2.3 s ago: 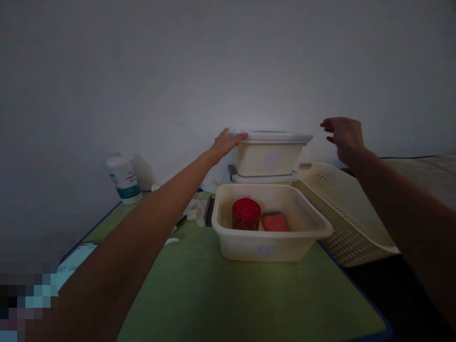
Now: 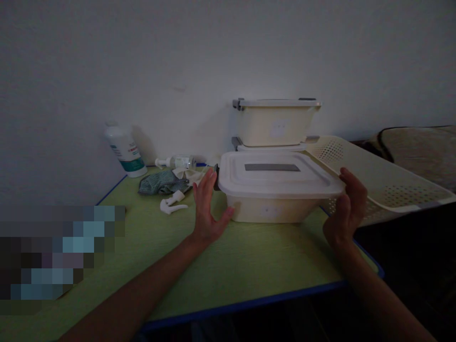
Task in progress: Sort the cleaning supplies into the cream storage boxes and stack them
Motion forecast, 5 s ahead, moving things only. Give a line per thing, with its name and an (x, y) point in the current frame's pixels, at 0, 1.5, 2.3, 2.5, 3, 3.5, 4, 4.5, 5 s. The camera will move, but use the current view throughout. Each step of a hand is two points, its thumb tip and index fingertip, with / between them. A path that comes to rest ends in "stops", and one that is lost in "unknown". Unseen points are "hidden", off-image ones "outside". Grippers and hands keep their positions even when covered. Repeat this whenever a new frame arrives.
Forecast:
left hand: (233, 203)/(217, 171) (221, 190)/(208, 169) (223, 196)/(215, 171) (225, 198)/(215, 170) (219, 191)/(214, 167) (217, 190)/(213, 168) (220, 191)/(214, 167) (220, 189)/(214, 166) (223, 191)/(218, 165)
right hand: (342, 193)/(343, 171) (347, 183)/(335, 174) (343, 183)/(338, 178) (342, 184)/(337, 177) (343, 184)/(335, 176) (341, 184)/(334, 174) (340, 185)/(333, 172) stops

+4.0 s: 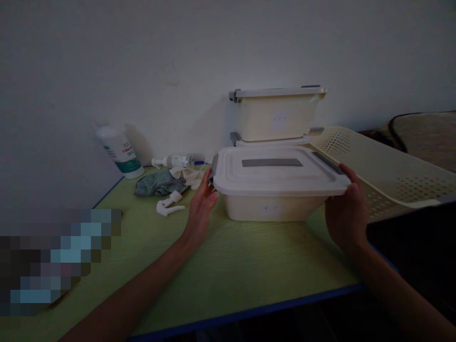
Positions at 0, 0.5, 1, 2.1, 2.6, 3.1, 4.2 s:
empty cream storage box: (276, 117) (276, 117) (276, 117) (276, 117) (276, 117) (275, 115) (297, 79)
white lid with grey handle: (277, 91) (277, 91) (277, 91) (277, 91) (277, 91) (265, 91) hidden
left hand: (216, 191)/(210, 166) (216, 189)/(210, 165) (219, 191)/(214, 164) (226, 195)/(229, 182) (214, 143)/(207, 135) (251, 129)/(243, 116) (245, 115)/(242, 75)
right hand: (350, 181)/(341, 166) (352, 184)/(343, 166) (351, 181)/(339, 164) (348, 176)/(320, 171) (355, 133)/(345, 129) (318, 116)/(307, 119) (333, 107)/(350, 93)

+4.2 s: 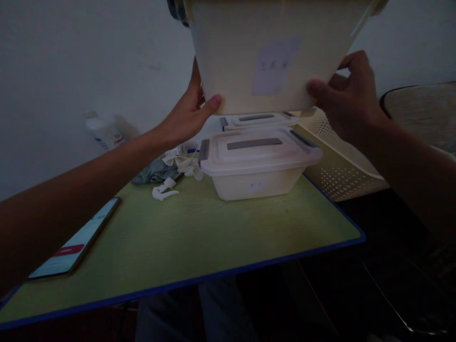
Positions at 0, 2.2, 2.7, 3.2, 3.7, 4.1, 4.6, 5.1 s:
cream storage box with red items: (257, 179) (257, 179) (258, 181) (260, 181) (262, 177) (272, 146) (278, 86) (275, 73)
white lid with grey handle: (256, 148) (256, 148) (261, 163) (262, 167) (267, 159) (278, 114) (281, 37) (277, 30)
empty cream storage box: (274, 55) (269, 119) (267, 120) (268, 120) (274, 92) (294, 4) outside outside
white lid with grey handle: hidden (271, 76) (270, 76) (275, 73) (284, 20) hidden hidden hidden
left hand: (223, 97)/(218, 54) (224, 182)/(190, 133) (242, 195)/(221, 168) (239, 194)/(222, 171) (239, 190)/(220, 164) (243, 170)/(221, 130) (244, 123)/(218, 78) (249, 104)/(231, 69)
right hand: (311, 84)/(329, 67) (301, 158)/(318, 130) (275, 183)/(285, 165) (276, 184)/(282, 170) (282, 180)/(288, 163) (299, 153)/(306, 128) (314, 94)/(314, 69) (307, 79)/(303, 62)

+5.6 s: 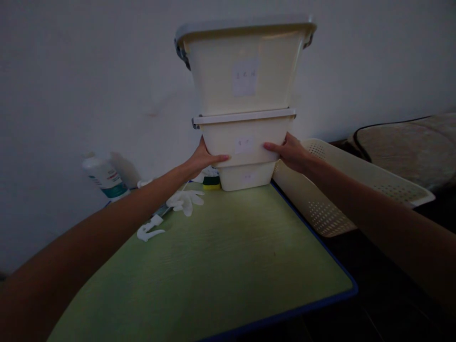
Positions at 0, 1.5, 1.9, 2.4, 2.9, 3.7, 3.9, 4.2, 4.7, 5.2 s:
empty cream storage box: (245, 70) (249, 83) (250, 83) (249, 87) (250, 88) (263, 59) (264, 80) (258, 157) (248, 216) (238, 223)
white lid with grey handle: (245, 26) hidden (247, 51) (247, 54) (248, 55) outside (270, 1) (256, 101) (247, 178) (237, 191)
left hand: (229, 158)/(217, 129) (234, 157)/(218, 134) (235, 156)/(217, 133) (219, 133)/(194, 112) (226, 113)/(221, 107) (218, 104)/(212, 88) (207, 129)/(200, 106) (201, 190)/(188, 166) (209, 231)/(200, 213) (208, 239)/(198, 221)
right hand: (263, 146)/(262, 132) (261, 146)/(263, 133) (260, 146)/(261, 136) (286, 106)/(286, 112) (267, 108)/(271, 103) (286, 103)/(311, 89) (288, 127)/(319, 110) (287, 190)/(318, 172) (273, 233)/(294, 216) (262, 237)/(278, 221)

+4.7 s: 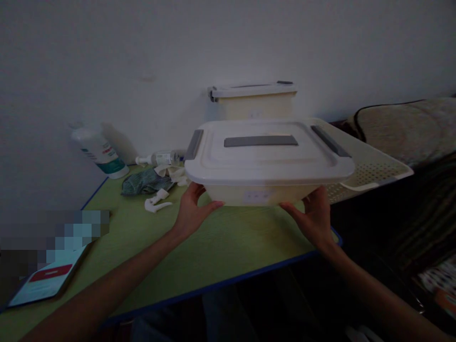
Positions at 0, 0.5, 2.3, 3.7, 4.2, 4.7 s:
empty cream storage box: (261, 186) (249, 194) (245, 197) stops
white lid with grey handle: (264, 149) (249, 164) (248, 169) stops
left hand: (222, 201)/(211, 186) (219, 209)/(207, 194) (198, 152)/(195, 146) (207, 163)/(211, 150) stops
right hand: (281, 201)/(300, 187) (269, 206)/(283, 193) (302, 142)/(299, 142) (289, 153)/(282, 150) (287, 155)/(286, 153) (289, 155)/(286, 152)

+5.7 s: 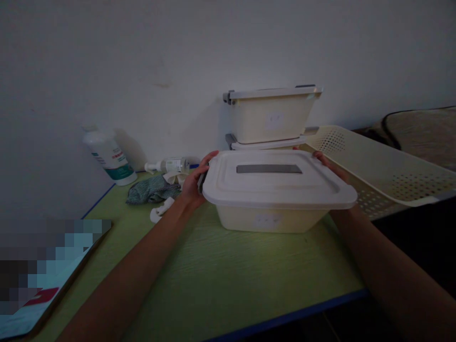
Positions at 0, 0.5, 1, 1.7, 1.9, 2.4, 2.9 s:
white lid with grey handle: (272, 176) (272, 176) (272, 176) (272, 175) (272, 173) (278, 159) (314, 98)
left hand: (212, 167)/(216, 153) (209, 169)/(213, 152) (197, 177)/(210, 153) (205, 193)/(217, 146) (206, 190)/(216, 145) (207, 176)/(212, 134) (219, 111)/(215, 70)

